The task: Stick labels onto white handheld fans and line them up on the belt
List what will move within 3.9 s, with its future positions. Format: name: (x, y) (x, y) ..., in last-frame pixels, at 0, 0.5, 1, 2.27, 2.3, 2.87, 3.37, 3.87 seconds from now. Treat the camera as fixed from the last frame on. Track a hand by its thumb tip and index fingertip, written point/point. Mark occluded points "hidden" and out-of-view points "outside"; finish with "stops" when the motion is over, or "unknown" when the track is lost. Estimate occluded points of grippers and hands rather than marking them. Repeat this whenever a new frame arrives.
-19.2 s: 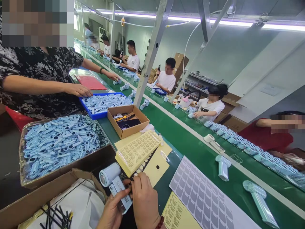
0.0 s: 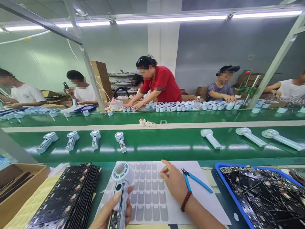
white handheld fan: hidden (110, 210) (106, 213) hidden hidden hidden (112, 223) (130, 203)
right hand: (164, 173)/(160, 162) outside/(130, 203) outside/(122, 205) outside outside outside outside (135, 228)/outside

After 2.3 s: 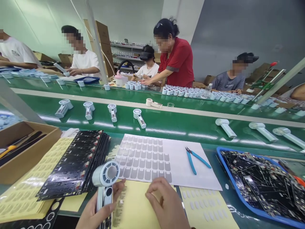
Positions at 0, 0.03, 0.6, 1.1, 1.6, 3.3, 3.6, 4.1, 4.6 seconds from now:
white handheld fan: hidden hidden hidden (132, 176) (145, 165) (150, 119) stops
white handheld fan: (225, 127) (225, 127) (225, 127) (225, 127) (225, 127) hidden (162, 130) (123, 171) (120, 176)
gray label: hidden hidden hidden hidden hidden hidden hidden (142, 201) (121, 197)
right hand: (150, 194)/(147, 198) (146, 194)/(144, 197) (130, 188)/(127, 191) (139, 189)/(139, 191) (147, 183)/(147, 184) (163, 158)/(164, 142) (169, 156)/(168, 143) (148, 192)/(153, 168) (126, 196)/(135, 170)

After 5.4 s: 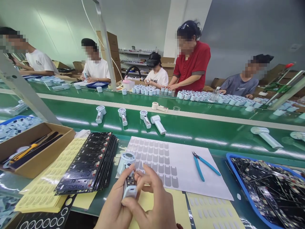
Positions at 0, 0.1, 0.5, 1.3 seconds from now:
white handheld fan: (128, 176) (129, 177) (118, 183) (141, 171)
left hand: (133, 170)/(132, 169) (133, 171)/(132, 168) (129, 184)/(129, 178) (140, 164)/(139, 162)
right hand: (128, 197)/(143, 164) (129, 194)/(148, 160) (137, 195)/(136, 198) (146, 188)/(146, 191)

